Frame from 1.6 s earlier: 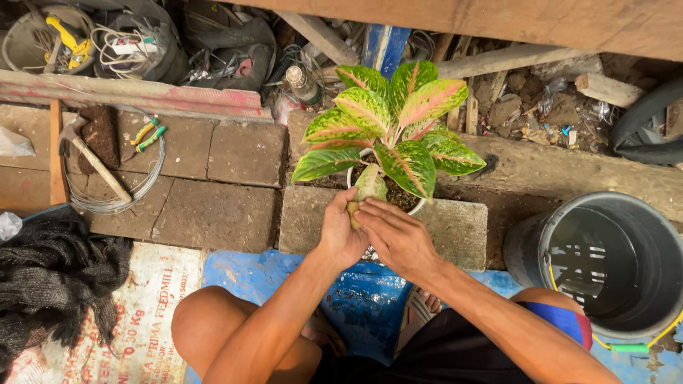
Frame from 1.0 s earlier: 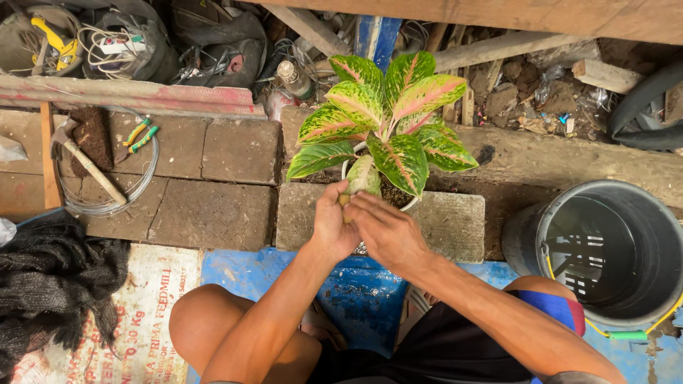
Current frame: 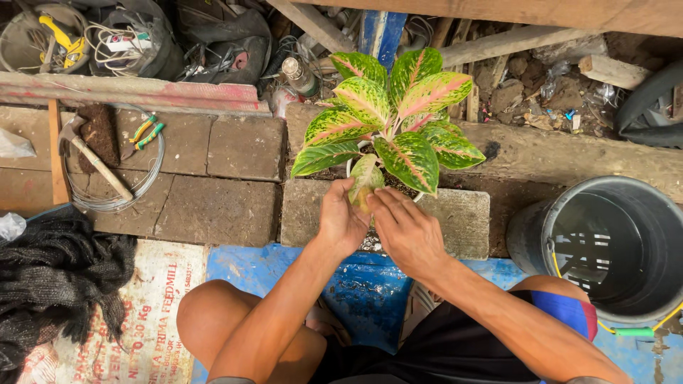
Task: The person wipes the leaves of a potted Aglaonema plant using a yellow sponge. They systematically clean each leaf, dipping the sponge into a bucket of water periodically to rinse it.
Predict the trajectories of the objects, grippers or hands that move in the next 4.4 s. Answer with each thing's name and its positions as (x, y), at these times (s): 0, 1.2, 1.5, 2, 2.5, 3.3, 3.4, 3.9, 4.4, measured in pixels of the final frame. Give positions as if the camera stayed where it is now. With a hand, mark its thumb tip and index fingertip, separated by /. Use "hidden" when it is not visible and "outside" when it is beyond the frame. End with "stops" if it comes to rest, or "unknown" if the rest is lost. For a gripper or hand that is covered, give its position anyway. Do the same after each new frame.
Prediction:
yellow sponge: (365, 199) (369, 299) (487, 274) (534, 135) (367, 184) (372, 167) (355, 184) (372, 182) (373, 177)
left hand: (351, 178)/(367, 175) (373, 193)/(373, 171) (393, 205)/(386, 176) (386, 160)/(388, 149) (367, 204)/(371, 176) (371, 216)/(383, 188) (372, 221)/(380, 187) (358, 207)/(374, 183) (344, 187)/(367, 177)
right hand: (380, 217)/(374, 196) (384, 308)/(379, 299) (512, 281)/(510, 255) (552, 137)/(566, 125) (388, 191)/(376, 178) (391, 183)/(374, 171) (384, 185)/(369, 171) (394, 191)/(376, 177) (397, 200)/(371, 184)

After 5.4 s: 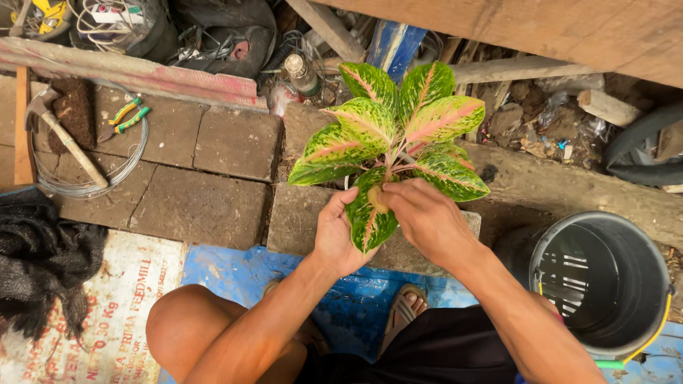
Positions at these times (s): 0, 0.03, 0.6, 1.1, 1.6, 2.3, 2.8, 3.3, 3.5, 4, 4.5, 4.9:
yellow sponge: (377, 198) (376, 194) (348, 205) (344, 253) (449, 198) (411, 186) (388, 157) (379, 169) (384, 170) (389, 178) (371, 189) (369, 188)
left hand: (352, 186)/(378, 182) (352, 187)/(378, 182) (334, 174)/(376, 182) (357, 194)/(388, 186) (372, 202)/(375, 159) (389, 190)/(393, 159) (348, 162)/(374, 155) (340, 157)/(367, 147) (332, 159)/(367, 149) (332, 161)/(365, 153) (338, 166)/(371, 161) (347, 173)/(377, 159)
right hand: (399, 212)/(383, 196) (398, 204)/(385, 190) (369, 214)/(357, 202) (361, 265)/(354, 253) (461, 196)/(462, 182) (424, 188)/(426, 176) (390, 179)/(395, 164) (391, 185)/(395, 170) (391, 185)/(393, 171) (397, 187)/(394, 177) (385, 199)/(378, 189) (381, 200)/(374, 188)

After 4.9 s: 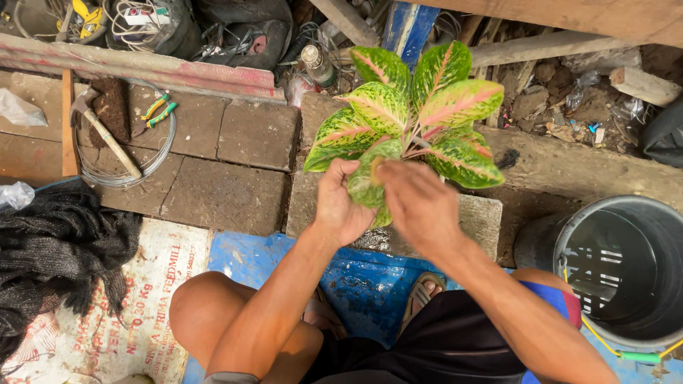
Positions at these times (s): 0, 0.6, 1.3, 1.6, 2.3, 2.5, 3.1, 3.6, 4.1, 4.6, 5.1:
yellow sponge: (377, 171) (352, 205) (396, 192) (387, 214) (387, 223) (390, 218) (393, 173) (394, 169) (398, 166) (406, 166) (406, 166)
left hand: (356, 157)/(387, 143) (356, 164)/(386, 140) (362, 169)/(389, 142) (364, 172)/(392, 144) (364, 170)/(392, 144) (362, 171)/(389, 145) (374, 174)/(380, 147) (356, 166)/(366, 150) (356, 165)/(360, 145) (376, 175)/(379, 155) (378, 177)/(380, 158)
right hand: (390, 183)/(381, 171) (371, 211)/(359, 200) (400, 199)/(388, 180) (394, 210)/(381, 181) (395, 216)/(374, 189) (397, 212)/(375, 184) (401, 176)/(402, 155) (401, 172)/(404, 150) (408, 168)/(409, 137) (396, 168)/(404, 144) (392, 170)/(401, 145)

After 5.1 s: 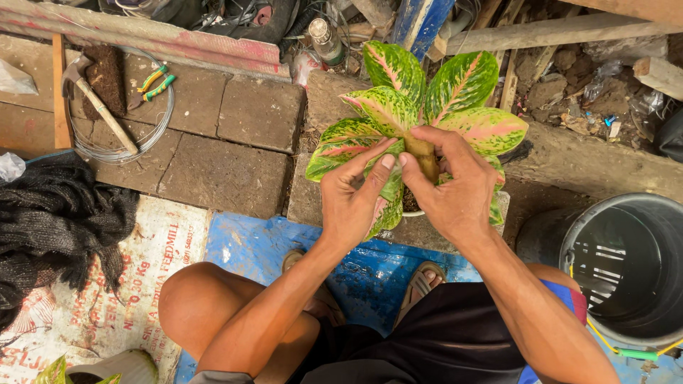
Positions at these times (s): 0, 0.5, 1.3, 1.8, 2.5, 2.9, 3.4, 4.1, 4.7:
yellow sponge: (422, 154) (422, 151) (417, 151) (421, 141) (399, 169) (381, 172) outside (638, 94) (479, 122)
left hand: (389, 163)/(392, 143) (387, 161)/(391, 142) (388, 162)/(391, 143) (381, 159)/(388, 143) (397, 213)/(376, 135) (401, 195)/(399, 146) (383, 203)/(415, 167) (378, 220)/(407, 191) (386, 165)/(380, 124)
right hand: (406, 157)/(418, 130) (412, 153)/(419, 128) (408, 153)/(414, 130) (422, 149)/(434, 115) (406, 177)/(406, 151) (399, 185)/(394, 166) outside (665, 94)/(677, 77) (485, 115)/(492, 82)

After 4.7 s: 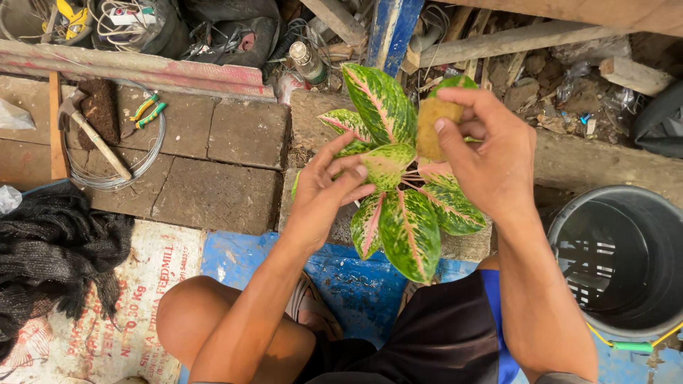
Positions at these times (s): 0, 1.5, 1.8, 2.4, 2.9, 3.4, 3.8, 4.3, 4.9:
yellow sponge: (438, 128) (377, 157) (381, 144) (377, 164) (374, 178) (445, 109) (450, 140) (398, 212) (375, 163)
left hand: (359, 173)/(353, 135) (349, 158)/(369, 147) (339, 159)/(368, 141) (387, 183)/(388, 160) (392, 185)/(361, 133) (375, 189)/(357, 134) (347, 167)/(373, 129) (372, 171)/(369, 162) (373, 157)/(381, 137)
right hand: (442, 121)/(445, 91) (379, 159)/(380, 133) (396, 140)/(398, 107) (403, 167)/(388, 160) (394, 171)/(379, 166) (464, 107)/(458, 86) (466, 126)/(440, 99) (411, 219)/(394, 206) (391, 162)/(386, 155)

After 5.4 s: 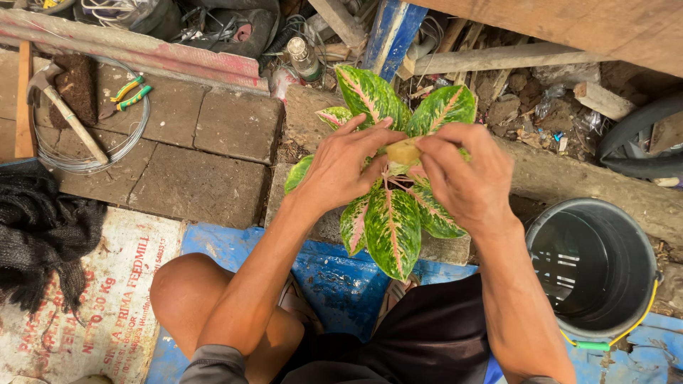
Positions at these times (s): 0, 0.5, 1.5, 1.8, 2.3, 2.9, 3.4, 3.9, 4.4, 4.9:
yellow sponge: (404, 151) (489, 138) (386, 168) (362, 181) (367, 186) (343, 203) (373, 229) (403, 160) (499, 108) hidden
left hand: (384, 161)/(401, 135) (362, 168)/(353, 121) (355, 191)/(368, 160) (366, 202)/(380, 161) (362, 203)/(381, 166) (329, 160)/(374, 161) (355, 184)/(355, 141) (382, 162)/(375, 149) (431, 190)/(399, 151) (408, 170)/(414, 155)
right hand: (425, 152)/(422, 142) (498, 145)/(517, 143) (391, 182)/(395, 162) (384, 200)/(374, 183) (393, 198)/(378, 187) (371, 211)/(356, 203) (395, 242)/(392, 225) (400, 169)/(412, 149) (501, 123)/(513, 97) (425, 161)/(404, 157)

